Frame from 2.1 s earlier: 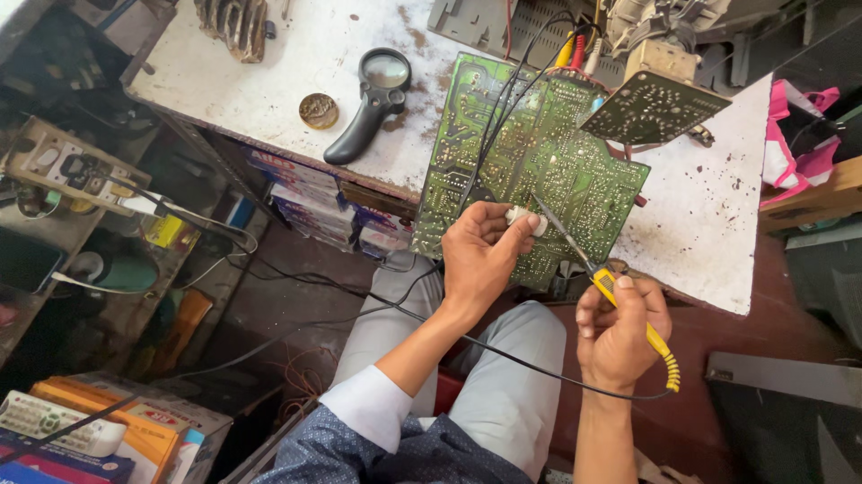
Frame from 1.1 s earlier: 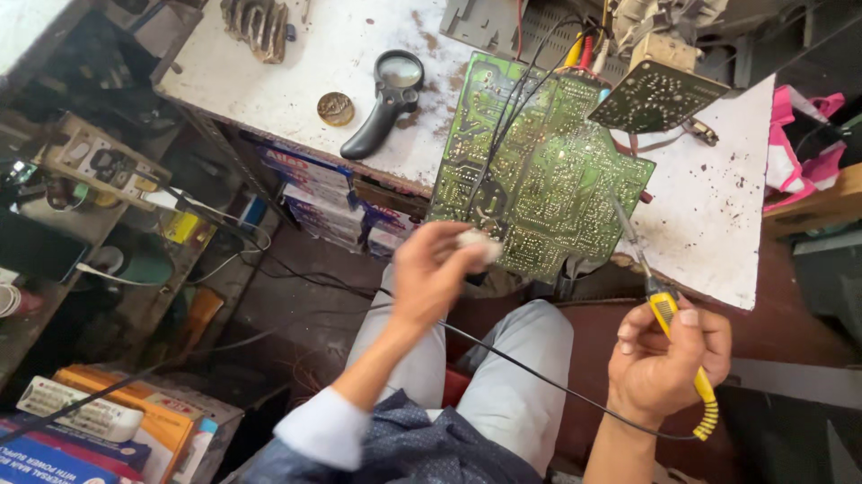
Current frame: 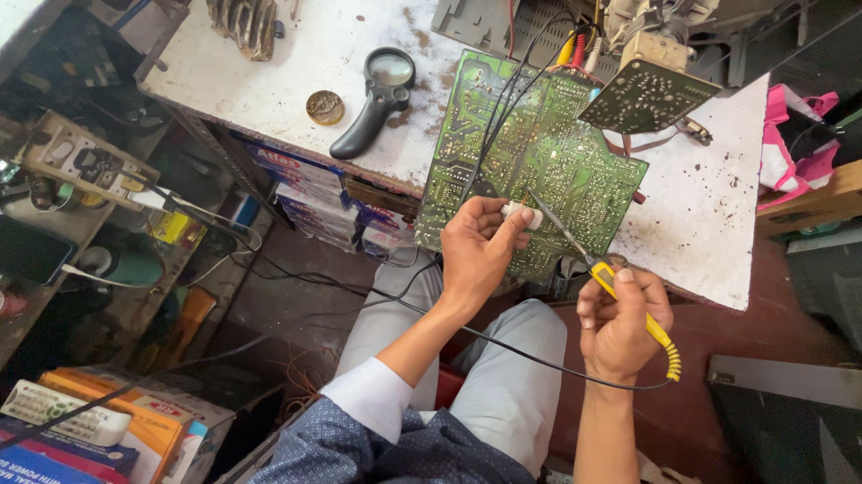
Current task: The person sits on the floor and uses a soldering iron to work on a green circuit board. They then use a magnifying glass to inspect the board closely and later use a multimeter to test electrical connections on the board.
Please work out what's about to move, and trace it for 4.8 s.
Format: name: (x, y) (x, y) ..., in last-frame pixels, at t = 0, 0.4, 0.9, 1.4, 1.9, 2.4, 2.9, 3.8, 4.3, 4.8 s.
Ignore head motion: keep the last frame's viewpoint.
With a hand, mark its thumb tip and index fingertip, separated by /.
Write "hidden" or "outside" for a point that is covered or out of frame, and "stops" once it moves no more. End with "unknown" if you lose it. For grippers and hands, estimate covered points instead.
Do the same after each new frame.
yellow soldering iron: (603, 274) (603, 274) (608, 276) (606, 279) (607, 279) (615, 287) (737, 365) (640, 293) (612, 278) (601, 273)
right hand: (628, 275)/(615, 277) (628, 274)/(616, 274) (632, 274)/(620, 277) (631, 279)/(620, 286) (633, 280)/(620, 286) (643, 286)/(626, 293) (762, 363)/(733, 370) (672, 296)/(656, 296) (638, 278)/(626, 282) (625, 273)/(613, 277)

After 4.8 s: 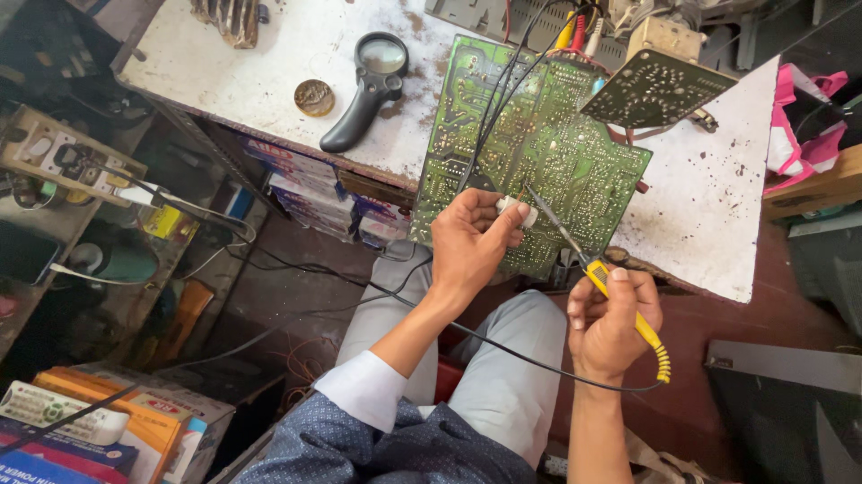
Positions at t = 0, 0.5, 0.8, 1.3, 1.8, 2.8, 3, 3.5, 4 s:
yellow soldering iron: (598, 273) (594, 276) (592, 273) (589, 272) (590, 272) (622, 301) (624, 305) (639, 310) (614, 284)
small white solder wire spool: (519, 211) (519, 211) (519, 209) (519, 207) (521, 207) (321, 245) (288, 252) (525, 209) (523, 208)
left hand: (521, 207)/(510, 203) (524, 207)/(511, 203) (523, 207)/(511, 201) (523, 205)/(512, 202) (525, 205)/(512, 201) (238, 273)/(240, 270) (291, 257)/(277, 254) (526, 207)/(516, 198) (527, 205)/(514, 202)
right hand: (622, 273)/(610, 277) (618, 276)/(604, 281) (618, 274)/(604, 278) (614, 273)/(602, 280) (615, 275)/(602, 278) (656, 309)/(636, 310) (653, 313)/(638, 309) (668, 319)/(656, 317) (641, 287)/(628, 288)

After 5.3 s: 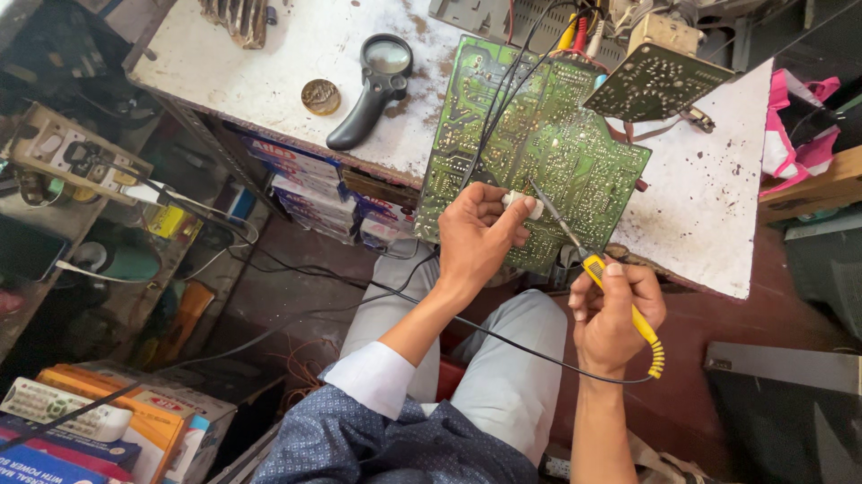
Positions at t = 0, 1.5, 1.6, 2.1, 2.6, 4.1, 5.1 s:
yellow soldering iron: (594, 266) (667, 308) (659, 309) (647, 309) (633, 298) (599, 267) (592, 269)
small white solder wire spool: (523, 204) (371, 81) (350, 51) (393, 73) (528, 207) stops
left hand: (528, 201)/(513, 200) (378, 79)/(364, 64) (353, 45)/(340, 26) (399, 75)/(398, 68) (524, 204)/(514, 197) stops
right hand: (617, 266)/(607, 271) (695, 315)/(680, 315) (690, 315)/(676, 315) (675, 316)/(662, 304) (661, 304)/(643, 298) (619, 265)/(609, 270) (615, 269)/(602, 268)

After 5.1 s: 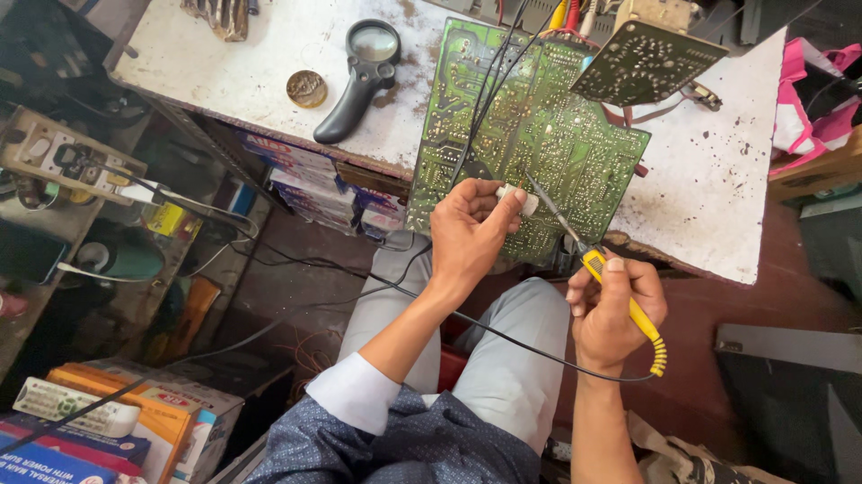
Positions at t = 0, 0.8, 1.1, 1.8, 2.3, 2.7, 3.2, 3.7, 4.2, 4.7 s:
yellow soldering iron: (594, 262) (607, 279) (657, 312) (686, 313) (685, 307) (684, 299) (600, 286) (579, 282) (570, 277) (601, 277)
small white solder wire spool: (519, 200) (521, 213) (355, 100) (309, 42) stops
black magnifying glass: (362, 81) (362, 81) (362, 81) (373, 75) (358, 103) (517, 220) (530, 225) stops
left hand: (519, 192)/(509, 191) (520, 208)/(513, 200) (388, 104)/(366, 87) (380, 101)/(349, 64) (377, 137)/(364, 114) (520, 251)/(502, 234) (528, 261)/(511, 242) (527, 269)/(520, 244) stops
right hand: (618, 262)/(605, 261) (634, 282)/(620, 279) (679, 317)/(666, 320) (716, 325)/(687, 318) (706, 313)/(686, 310) (716, 312)/(694, 294) (616, 289)/(613, 279) (579, 288)/(585, 273) (566, 284)/(576, 266) (620, 278)/(612, 269)

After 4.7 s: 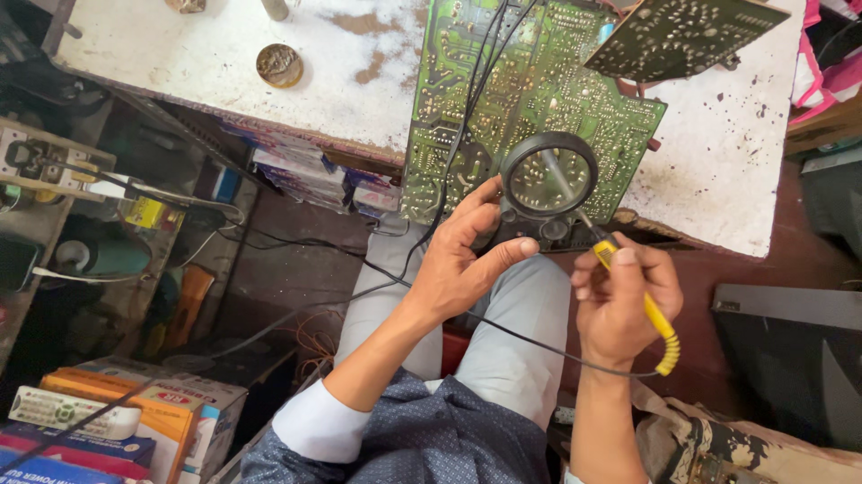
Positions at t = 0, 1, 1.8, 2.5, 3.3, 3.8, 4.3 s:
yellow soldering iron: (605, 251) (606, 236) (658, 276) (617, 228) (613, 231) (672, 278) (617, 238)
right hand: (625, 253)/(616, 243) (630, 238)/(620, 242) (678, 278)/(658, 279) (639, 224)/(631, 233) (640, 227)/(634, 234) (700, 276)/(685, 278) (642, 234)/(628, 234)

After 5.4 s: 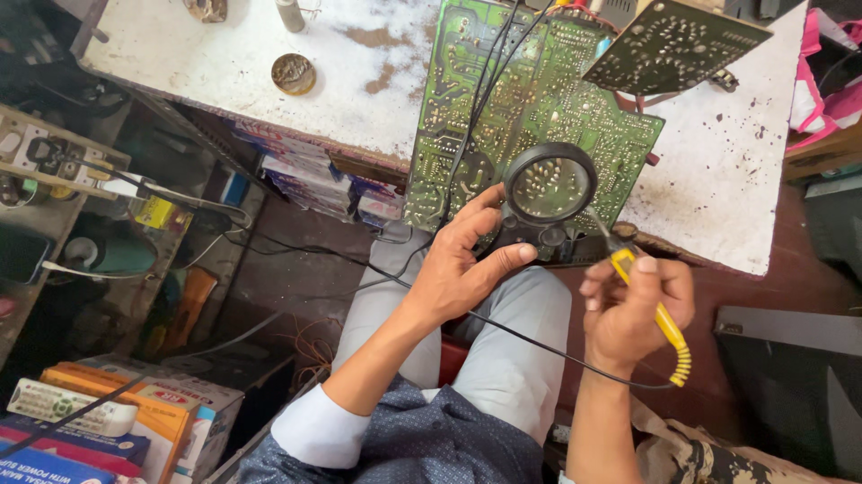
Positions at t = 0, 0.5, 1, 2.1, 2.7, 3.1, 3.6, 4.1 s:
yellow soldering iron: (622, 259) (613, 254) (607, 256) outside outside outside outside (680, 432)
black magnifying glass: (535, 225) (536, 225) (535, 227) (414, 245) (418, 233) (420, 232) (429, 215) (473, 216)
left hand: (531, 254)/(522, 225) (531, 256)/(524, 223) (530, 256)/(524, 223) (446, 227)/(444, 206) (442, 220)/(439, 205) (440, 214)/(437, 203) (428, 224)/(425, 218) (489, 242)/(488, 203)
right hand: (649, 258)/(636, 268) (639, 252)/(627, 263) (634, 252)/(623, 266) outside outside outside (692, 475)/(688, 471) (698, 439)/(682, 436)

